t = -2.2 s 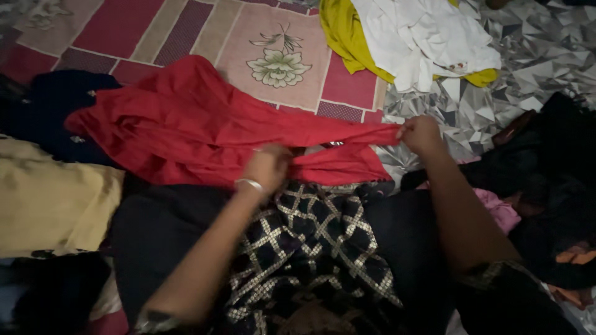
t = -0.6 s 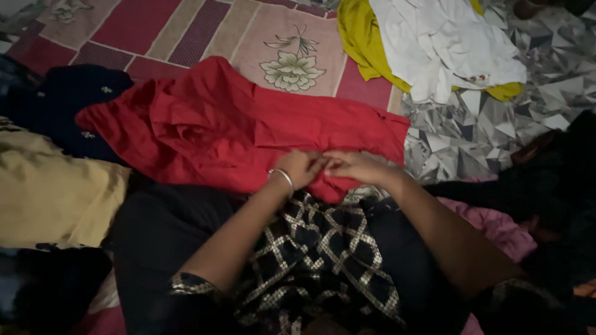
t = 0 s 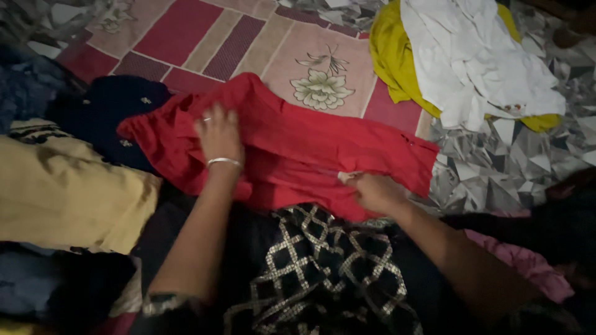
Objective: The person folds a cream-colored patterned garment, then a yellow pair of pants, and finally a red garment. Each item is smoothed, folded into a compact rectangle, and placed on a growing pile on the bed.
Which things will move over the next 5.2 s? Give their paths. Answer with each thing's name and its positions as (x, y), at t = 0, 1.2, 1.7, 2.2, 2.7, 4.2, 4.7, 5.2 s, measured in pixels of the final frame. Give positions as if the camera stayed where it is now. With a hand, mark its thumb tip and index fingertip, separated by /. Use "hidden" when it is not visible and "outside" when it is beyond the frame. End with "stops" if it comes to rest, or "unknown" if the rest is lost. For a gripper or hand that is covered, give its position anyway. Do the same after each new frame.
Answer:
red pants: (275, 149) (256, 164) (257, 156) (259, 159) (266, 170) (222, 164) (225, 161) (228, 162)
left hand: (231, 130)/(231, 114) (207, 123)/(184, 105) (177, 106)/(177, 97) (169, 123)/(149, 126) (165, 144)/(157, 130) (301, 208)/(308, 191) (281, 201)/(290, 190) (277, 202)/(281, 194)
right hand: (355, 197)/(346, 186) (294, 189)/(295, 180) (317, 186)/(314, 175) (357, 160)/(358, 147) (403, 172)/(393, 165) (333, 207)/(333, 196) (373, 181)/(370, 169) (405, 224)/(408, 211)

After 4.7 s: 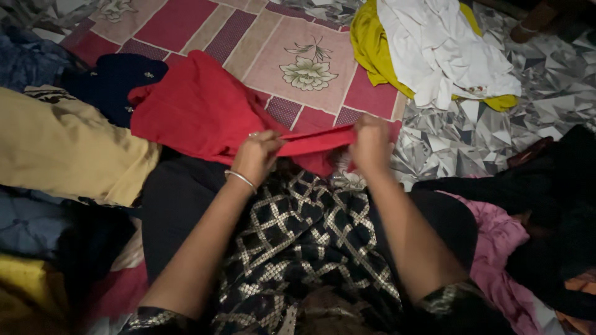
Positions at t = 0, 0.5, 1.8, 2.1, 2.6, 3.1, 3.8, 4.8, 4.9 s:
red pants: (228, 116) (231, 117) (234, 117) (233, 116) (236, 117) (244, 123) (254, 125) stops
left hand: (277, 153)/(285, 143) (273, 156)/(276, 149) (261, 163)/(269, 153) (262, 167)/(270, 157) (261, 161)/(268, 154) (260, 163)/(266, 160) (254, 160)/(260, 152) (260, 166)/(259, 157) (263, 164)/(263, 157)
right hand: (358, 140)/(356, 129) (385, 176)/(388, 165) (382, 172)/(375, 166) (338, 135)/(328, 121) (358, 134)/(355, 125) (398, 194)/(395, 187) (405, 181)/(400, 173) (420, 173)/(420, 169) (432, 167)/(431, 162)

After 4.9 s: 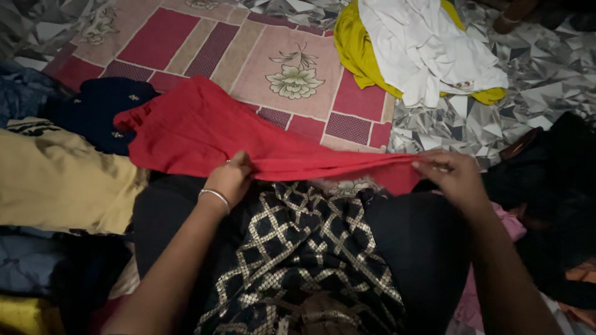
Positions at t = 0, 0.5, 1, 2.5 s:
red pants: (237, 140) (248, 127) (269, 76) (281, 129)
left hand: (252, 178)/(251, 171) (224, 148)/(227, 142) (195, 44)/(186, 39) (232, 171)/(237, 160)
right hand: (419, 168)/(418, 163) (457, 126)/(462, 115) (432, 57)/(430, 52) (391, 166)/(394, 165)

